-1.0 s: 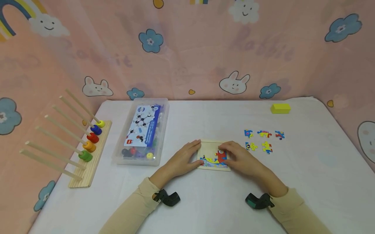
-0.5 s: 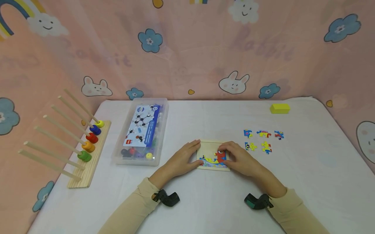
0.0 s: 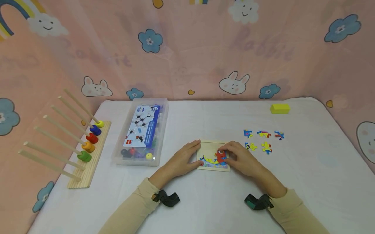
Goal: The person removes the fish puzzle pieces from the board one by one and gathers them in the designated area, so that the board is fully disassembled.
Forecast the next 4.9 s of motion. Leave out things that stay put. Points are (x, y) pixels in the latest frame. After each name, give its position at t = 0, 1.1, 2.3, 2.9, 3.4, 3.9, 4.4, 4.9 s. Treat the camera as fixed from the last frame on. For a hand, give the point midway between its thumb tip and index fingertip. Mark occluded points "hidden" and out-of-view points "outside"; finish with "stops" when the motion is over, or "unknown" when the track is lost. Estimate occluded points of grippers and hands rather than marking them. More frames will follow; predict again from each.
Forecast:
mostly red puzzle piece: (221, 156) (240, 149) (282, 149) stops
right hand: (225, 155) (245, 148) (285, 147) (285, 147) (285, 145) (265, 146) (227, 153) (209, 158)

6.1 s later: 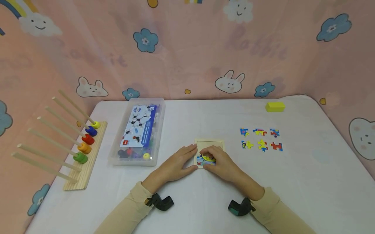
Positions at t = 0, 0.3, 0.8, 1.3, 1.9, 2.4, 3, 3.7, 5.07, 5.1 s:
blue corner puzzle piece with yellow tip: (200, 160) (201, 160) (208, 157) (233, 155) (249, 156) stops
right hand: (206, 159) (207, 158) (213, 155) (238, 153) (252, 154) (252, 156) (253, 154) (235, 155) (212, 163) (212, 163)

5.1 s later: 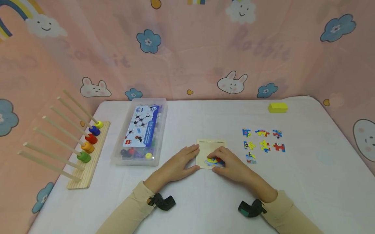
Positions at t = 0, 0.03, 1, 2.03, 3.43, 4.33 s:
yellow and blue edge puzzle piece: (212, 161) (212, 161) (213, 159) (241, 153) (268, 159) (268, 159)
right hand: (214, 163) (214, 163) (215, 159) (243, 153) (270, 159) (266, 156)

